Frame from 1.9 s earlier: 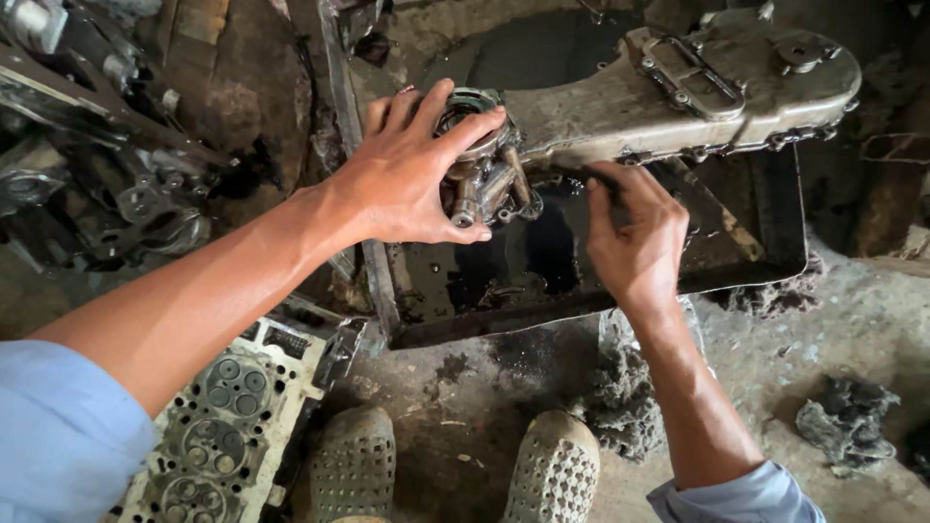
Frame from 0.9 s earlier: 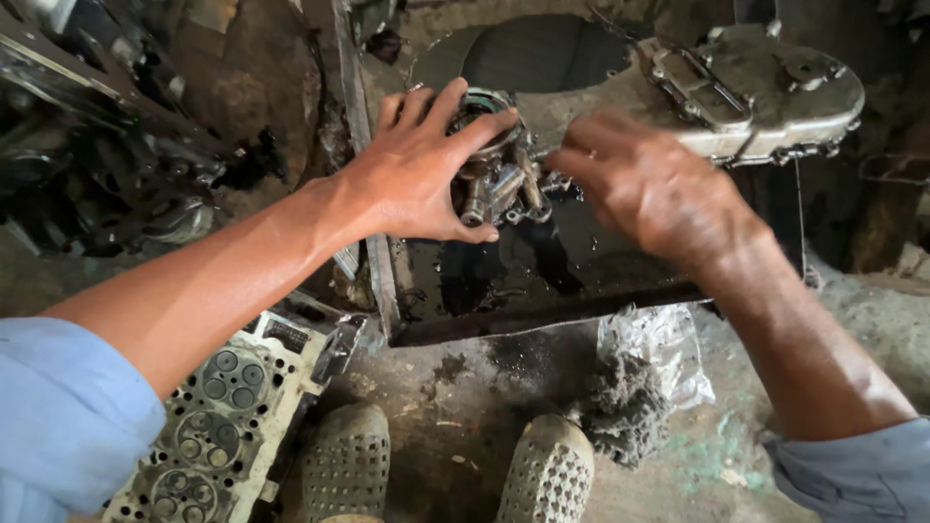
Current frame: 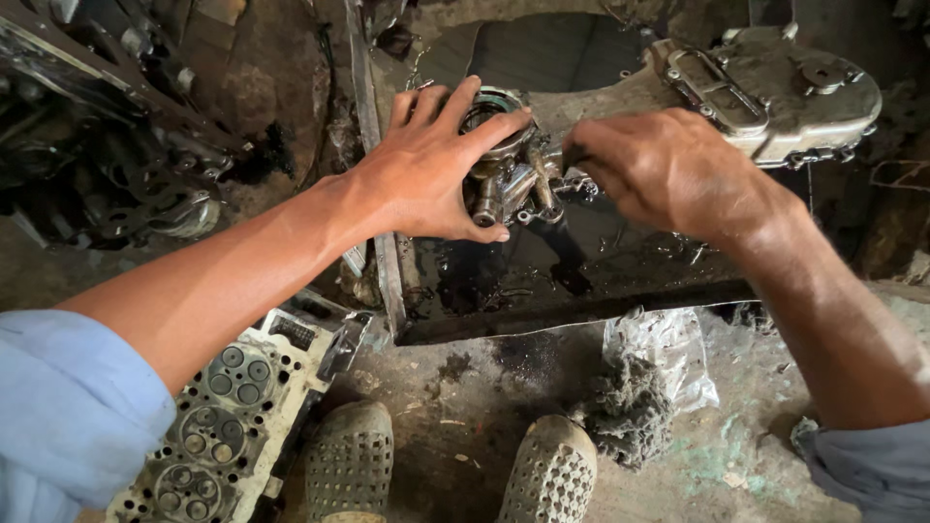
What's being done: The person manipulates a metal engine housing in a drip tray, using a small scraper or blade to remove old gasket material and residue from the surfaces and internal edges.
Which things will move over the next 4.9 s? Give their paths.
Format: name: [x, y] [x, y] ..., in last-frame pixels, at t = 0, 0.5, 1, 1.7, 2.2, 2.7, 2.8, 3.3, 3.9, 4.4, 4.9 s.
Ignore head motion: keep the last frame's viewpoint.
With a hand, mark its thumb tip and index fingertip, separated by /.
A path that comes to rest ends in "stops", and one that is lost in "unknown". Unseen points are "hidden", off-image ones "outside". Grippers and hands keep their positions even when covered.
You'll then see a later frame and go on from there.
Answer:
long metal engine housing: [647, 99] [644, 105] [637, 100] [624, 113] [637, 101] [639, 97] [633, 96] [635, 103] [636, 116] [630, 110] [627, 111]
small flat scraper blade: [571, 153] [564, 159] [598, 154] [647, 147] [576, 160] [562, 160] [559, 160] [558, 172] [555, 183] [561, 164] [559, 176]
right hand: [589, 156]/[592, 162] [591, 166]/[574, 156] [606, 161]/[583, 154] [630, 159]/[629, 141] [586, 166]/[584, 160] [572, 164]/[557, 159] [568, 175]/[562, 162] [567, 193]/[556, 173] [570, 208]/[568, 187] [561, 188]/[560, 160] [563, 198]/[566, 181]

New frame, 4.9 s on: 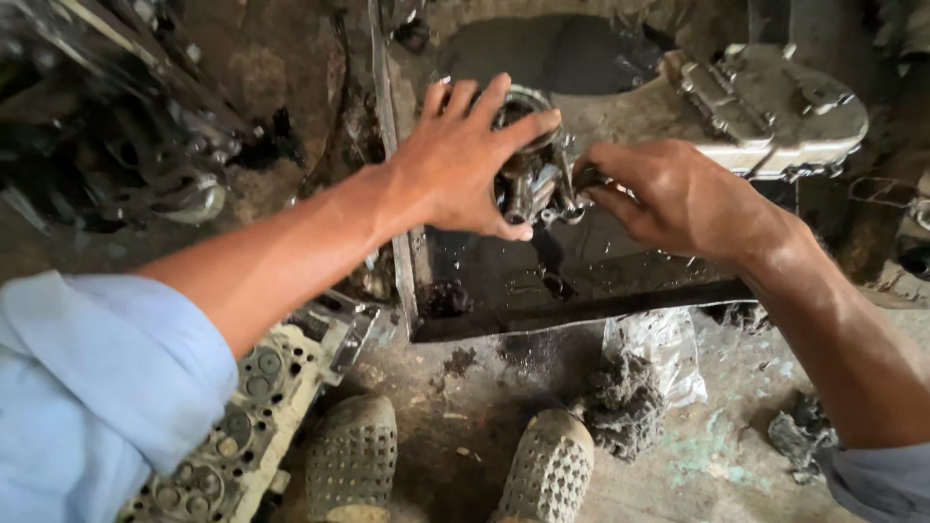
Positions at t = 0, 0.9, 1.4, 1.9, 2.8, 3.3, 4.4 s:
long metal engine housing: [651, 116] [648, 124] [641, 122] [649, 109] [645, 115] [651, 133] [656, 136]
small flat scraper blade: [587, 176] [615, 181] [624, 172] [585, 151] [597, 163] [584, 235] [558, 220]
right hand: [590, 198]/[593, 181] [600, 190]/[616, 197] [611, 182]/[625, 183] [576, 164]/[587, 160] [588, 173]/[584, 162] [578, 223]/[582, 213] [552, 221]/[561, 203]

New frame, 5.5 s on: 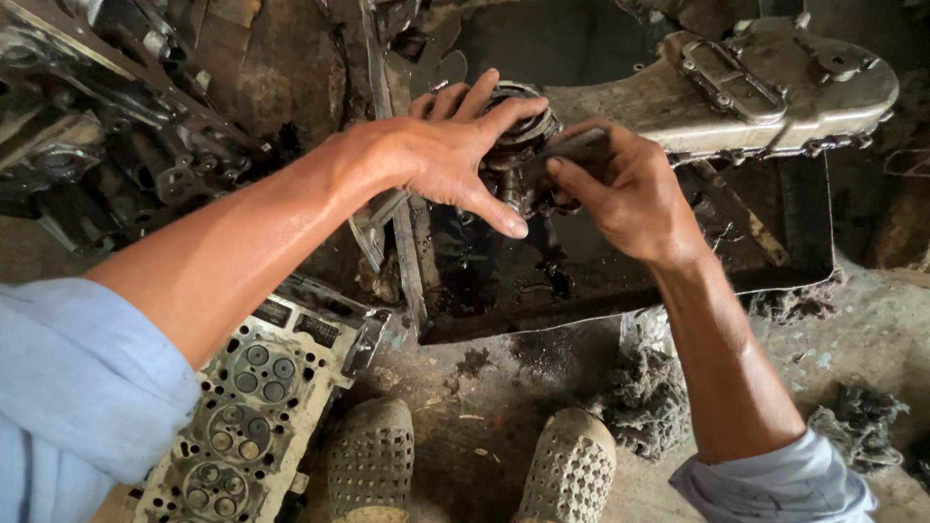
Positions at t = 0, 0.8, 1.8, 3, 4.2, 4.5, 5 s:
long metal engine housing: [657, 108] [661, 109] [662, 109] [654, 106] [660, 86] [651, 93] [657, 101]
small flat scraper blade: [570, 150] [577, 162] [576, 175] [642, 167] [580, 133] [579, 136] [584, 153]
left hand: [511, 242]/[536, 104] [509, 242]/[538, 110] [515, 238]/[516, 81] [504, 236]/[507, 86] [500, 252]/[505, 109] [501, 250]/[508, 104] [501, 242]/[509, 90]
right hand: [557, 171]/[555, 153] [559, 176]/[560, 168] [557, 176]/[558, 168] [626, 180]/[620, 168] [562, 170]/[575, 180] [563, 149]/[569, 165] [564, 150]/[570, 152]

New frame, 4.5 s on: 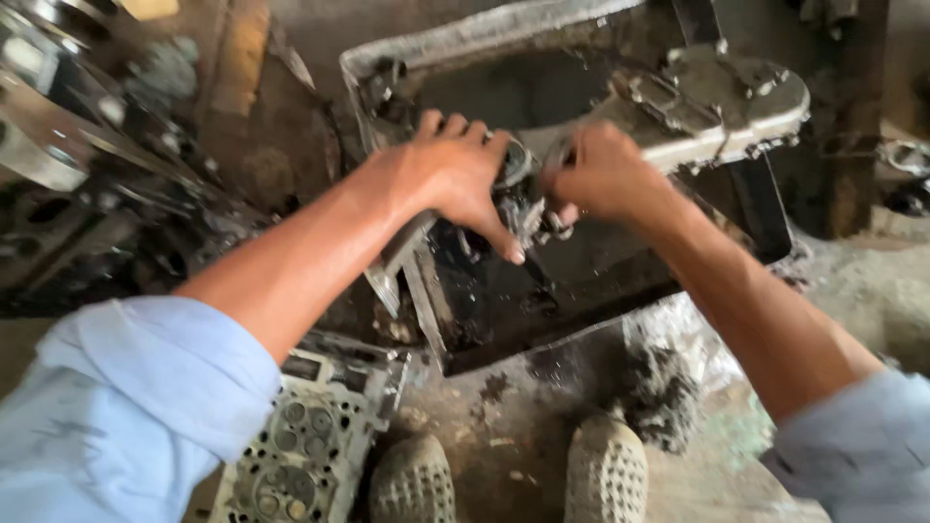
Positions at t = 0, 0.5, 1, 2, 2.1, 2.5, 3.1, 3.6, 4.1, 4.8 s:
long metal engine housing: [616, 116] [622, 122] [621, 136] [632, 135] [634, 128] [628, 136] [628, 136] [623, 136] stops
small flat scraper blade: [561, 160] [568, 174] [558, 239] [538, 250] [547, 238] [575, 240] [556, 223] [597, 221] [576, 230] [557, 253]
left hand: [511, 267]/[494, 142] [510, 260]/[493, 130] [506, 261]/[491, 138] [501, 249]/[497, 136] [503, 250]/[497, 129] [502, 256]/[492, 133] stops
right hand: [549, 173]/[556, 185] [551, 173]/[555, 174] [557, 217]/[562, 214] [539, 244]/[543, 238] [542, 246]/[547, 236] [568, 243]/[577, 232] [548, 228]/[557, 224] [600, 228]/[598, 205] [572, 228]/[567, 211] [559, 251]/[555, 229]

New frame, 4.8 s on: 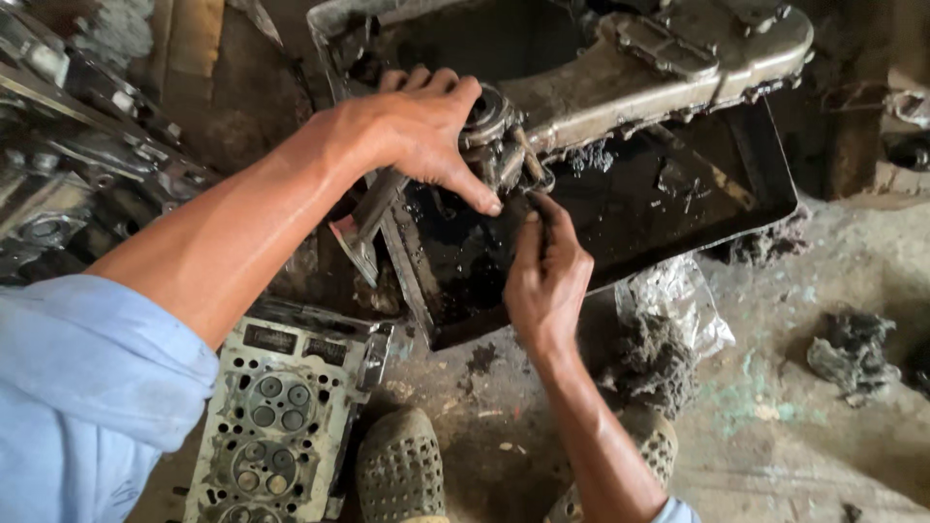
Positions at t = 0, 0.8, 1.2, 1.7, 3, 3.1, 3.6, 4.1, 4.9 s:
small flat scraper blade: [535, 212] [537, 213] [532, 210] [513, 212] [561, 205] [566, 198] [544, 177] [536, 205] [577, 186]
right hand: [536, 209]/[533, 187] [536, 225]/[536, 201] [533, 221]/[528, 197] [526, 221]/[524, 195] [553, 195]/[557, 185] [554, 189]/[558, 182] [537, 184]/[540, 175] [531, 203]/[536, 196] [576, 197]/[581, 169]

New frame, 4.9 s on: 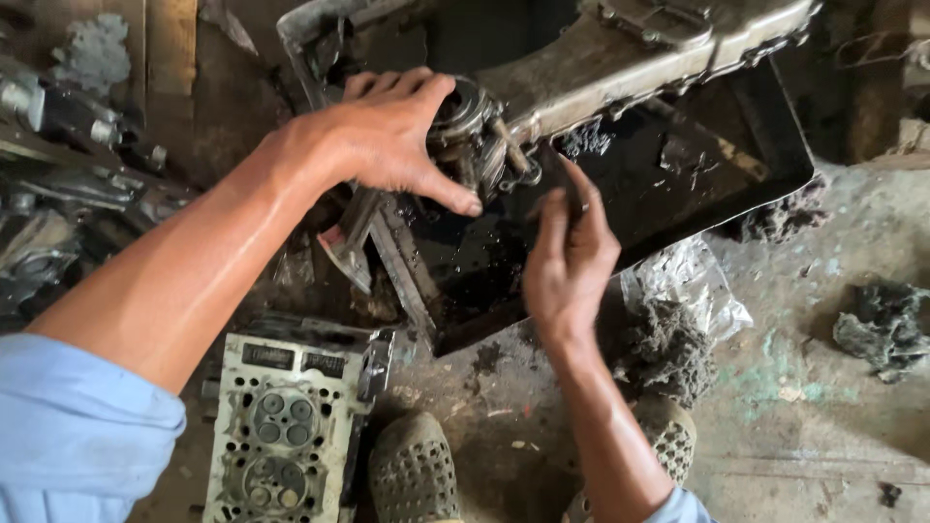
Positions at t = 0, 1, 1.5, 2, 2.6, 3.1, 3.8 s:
long metal engine housing: [581, 67] [585, 63] [582, 63] [580, 53] [573, 51] [569, 48] [573, 56]
small flat scraper blade: [561, 176] [541, 181] [586, 164] [550, 126] [534, 126] [549, 110] [549, 129]
left hand: [464, 220]/[444, 74] [467, 219]/[449, 76] [476, 216]/[441, 72] [480, 207]/[441, 69] stops
right hand: [560, 188]/[564, 158] [546, 186]/[543, 164] [585, 155]/[582, 138] [556, 135]/[545, 126] [548, 131]/[540, 120] [552, 126]/[551, 121] [558, 139]/[550, 126]

